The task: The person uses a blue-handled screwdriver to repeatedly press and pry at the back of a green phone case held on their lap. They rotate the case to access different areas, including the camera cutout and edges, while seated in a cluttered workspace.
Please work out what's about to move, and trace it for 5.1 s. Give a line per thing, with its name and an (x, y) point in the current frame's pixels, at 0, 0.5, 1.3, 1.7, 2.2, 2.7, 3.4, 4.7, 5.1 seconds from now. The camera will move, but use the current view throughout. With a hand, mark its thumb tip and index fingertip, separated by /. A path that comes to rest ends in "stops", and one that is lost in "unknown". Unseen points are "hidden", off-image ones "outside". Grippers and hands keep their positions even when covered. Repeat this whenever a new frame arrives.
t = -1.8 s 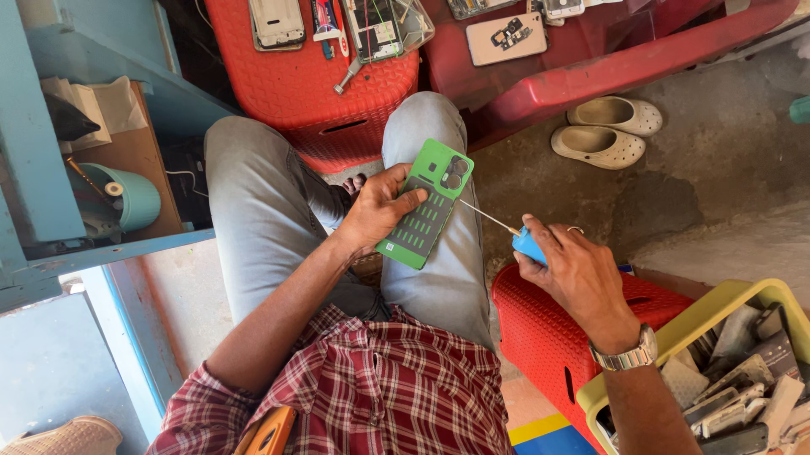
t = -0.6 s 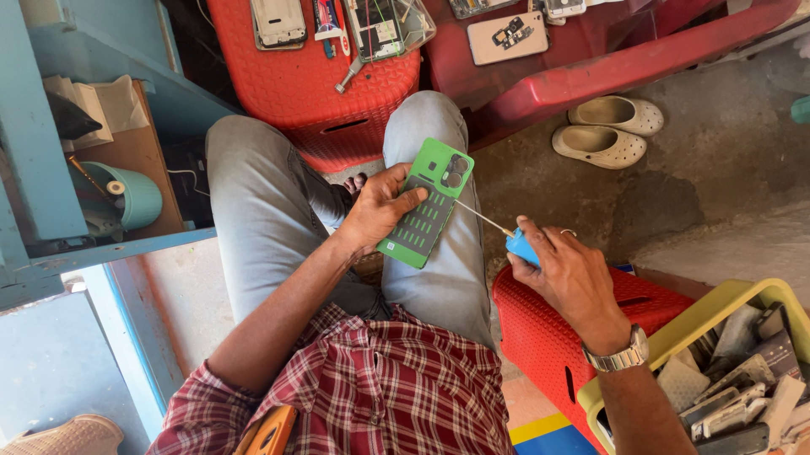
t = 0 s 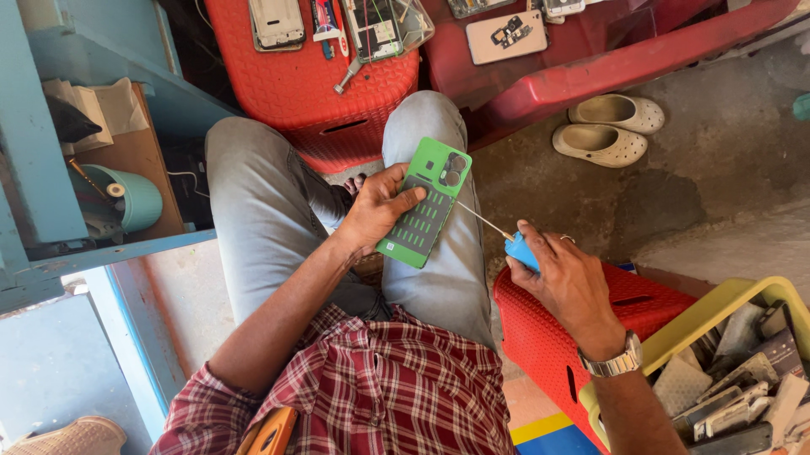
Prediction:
green phone back cover: (424, 202) (424, 202) (424, 202) (426, 203) (427, 201) (441, 199) (433, 198) stops
blue-handled screwdriver: (520, 248) (520, 251) (517, 257) (520, 256) (521, 264) (538, 269) (524, 304) (536, 232) (545, 245)
left hand: (423, 191)/(431, 176) (423, 190)/(431, 178) (424, 193)/(432, 177) (424, 192)/(433, 178) (424, 192)/(431, 175) (435, 190)/(419, 146) (422, 272)/(431, 264) (422, 222)/(402, 177) (425, 223)/(408, 171)
right hand: (512, 260)/(523, 221) (514, 264)/(523, 227) (512, 270)/(519, 230) (513, 268)/(522, 229) (514, 277)/(520, 236) (527, 279)/(540, 241) (521, 328)/(515, 274) (525, 242)/(538, 210) (534, 252)/(547, 220)

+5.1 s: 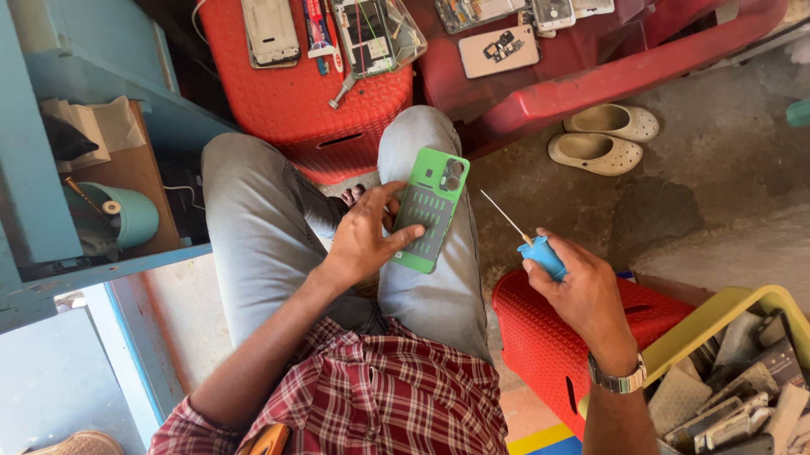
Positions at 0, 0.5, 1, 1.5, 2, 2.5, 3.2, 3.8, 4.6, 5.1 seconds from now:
green phone back cover: (428, 210) (423, 210) (423, 210) (419, 213) (417, 213) (417, 212) (416, 211) (413, 205) stops
blue-handled screwdriver: (539, 254) (521, 291) (554, 281) (531, 227) (523, 225) (523, 231) (522, 233) (518, 256) (509, 248) (509, 248)
left hand: (419, 233)/(402, 182) (427, 267)/(443, 244) (328, 202)/(324, 203) (419, 230)/(392, 203) (415, 227)/(402, 207) (415, 225)/(402, 206) (415, 225)/(403, 206) (409, 216)/(401, 200) stops
right hand: (528, 262)/(540, 230) (511, 310)/(511, 261) (547, 298)/(550, 254) (522, 238)/(530, 205) (516, 236)/(522, 201) (516, 241)/(521, 207) (516, 244)/(521, 206) (509, 266)/(516, 229) (502, 258)/(508, 221) (501, 257)/(508, 221)

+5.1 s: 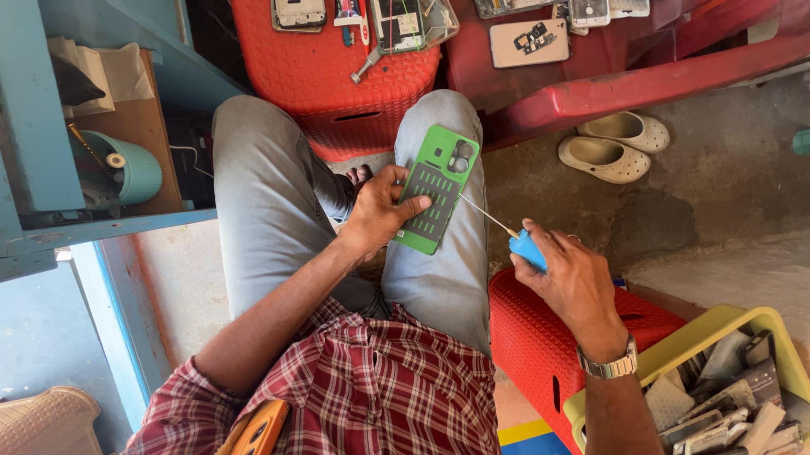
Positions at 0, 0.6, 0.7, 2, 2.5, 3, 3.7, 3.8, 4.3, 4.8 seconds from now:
green phone back cover: (435, 190) (435, 189) (436, 190) (446, 184) (446, 184) (448, 182) (449, 177) stops
blue-handled screwdriver: (526, 248) (523, 251) (523, 252) (529, 291) (530, 299) (538, 257) (538, 244) (538, 244) (537, 245) (535, 251)
left hand: (427, 200)/(418, 182) (426, 200)/(418, 183) (426, 199)/(418, 183) (437, 264)/(452, 245) (389, 231)/(380, 241) (430, 205)/(403, 176) (433, 201)/(440, 189) stops
right hand: (517, 256)/(529, 221) (513, 260)/(524, 224) (513, 262)/(524, 226) (518, 305)/(523, 260) (522, 319)/(522, 273) (529, 269)/(540, 234) (528, 253)/(541, 217) (528, 253)/(540, 217) (527, 254)/(540, 218) (525, 261)/(538, 224)

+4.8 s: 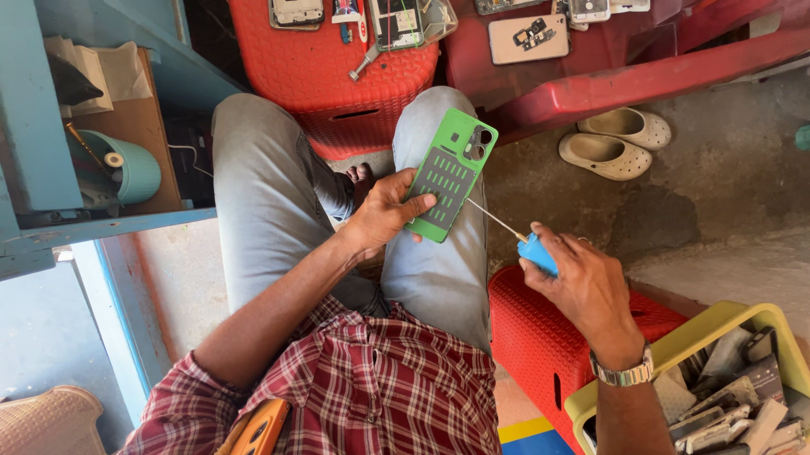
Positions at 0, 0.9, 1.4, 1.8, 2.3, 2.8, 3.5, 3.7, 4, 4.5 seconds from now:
blue-handled screwdriver: (535, 250) (536, 252) (528, 260) (519, 270) (519, 274) (519, 277) (523, 277) (542, 274) (548, 277) (529, 300)
left hand: (433, 199)/(440, 189) (434, 200)/(441, 189) (434, 199)/(441, 188) (433, 199)/(441, 188) (434, 198)/(442, 187) (435, 199)/(441, 189) (435, 197)/(440, 187) (438, 196)/(425, 160) (442, 204)/(419, 157) (445, 281)/(441, 264)
right hand: (525, 261)/(538, 223) (526, 262)/(539, 222) (517, 271)/(529, 232) (511, 279)/(519, 239) (511, 284)/(519, 244) (511, 287)/(519, 247) (515, 288)/(523, 247) (529, 285)/(543, 246) (537, 287)/(551, 249) (518, 320)/(521, 268)

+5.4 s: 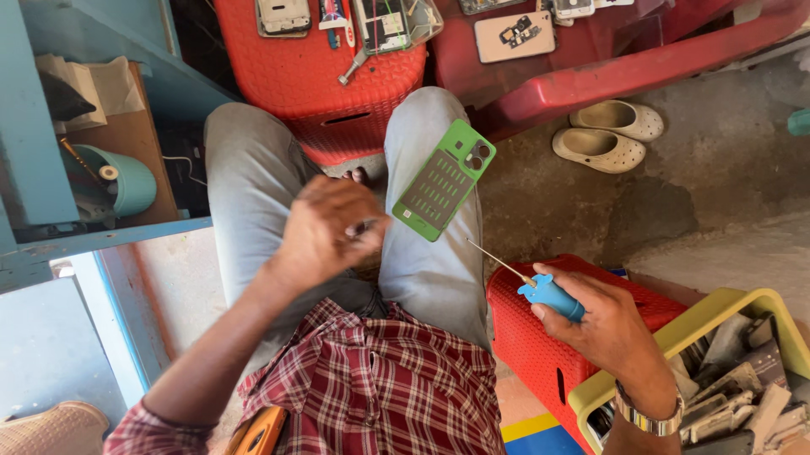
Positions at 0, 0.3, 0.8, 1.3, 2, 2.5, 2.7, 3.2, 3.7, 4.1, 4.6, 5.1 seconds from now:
green phone back cover: (444, 181) (444, 181) (444, 181) (454, 163) (423, 149) (439, 153) stops
blue-handled screwdriver: (547, 293) (535, 301) (564, 309) (544, 289) (523, 244) (535, 222) (533, 222) (533, 225) (532, 224) (531, 233) (531, 234) (528, 239)
left hand: (388, 225)/(377, 217) (446, 273)/(449, 256) (347, 200)/(346, 209) (428, 191)/(420, 192) (407, 183)/(410, 169) (419, 188)/(427, 168) stops
right hand: (536, 310)/(542, 264) (525, 319)/(527, 272) (555, 329)/(554, 283) (534, 301)/(542, 262) (509, 251)/(520, 215) (524, 232)/(537, 195) (523, 232)/(534, 195) (521, 235)/(532, 198) (523, 237)/(533, 199) (522, 244)/(531, 206) (520, 245)/(531, 208) (519, 251)/(528, 212)

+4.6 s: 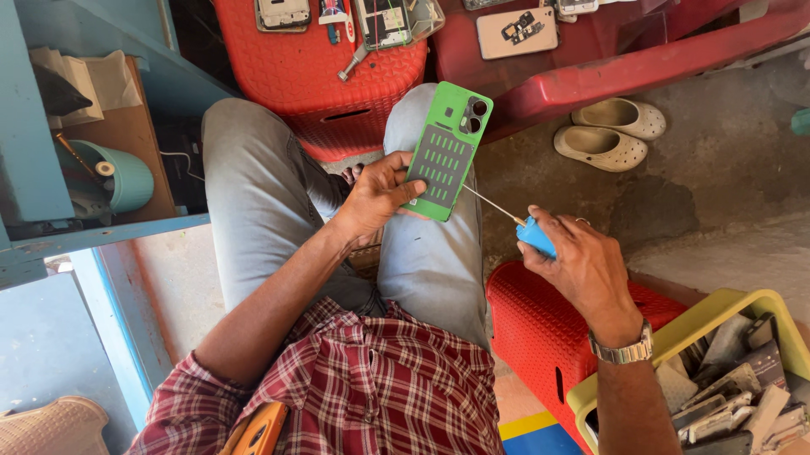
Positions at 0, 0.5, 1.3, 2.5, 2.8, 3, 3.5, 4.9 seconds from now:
blue-handled screwdriver: (534, 234) (531, 239) (528, 253) (526, 258) (523, 260) (522, 258) (525, 260) (511, 267)
right hand: (523, 245)/(534, 208) (522, 251)/(532, 212) (516, 264)/(528, 224) (515, 269)/(524, 229) (513, 270)/(521, 231) (513, 269)/(520, 229) (515, 270)/(523, 231) (503, 278)/(509, 239)

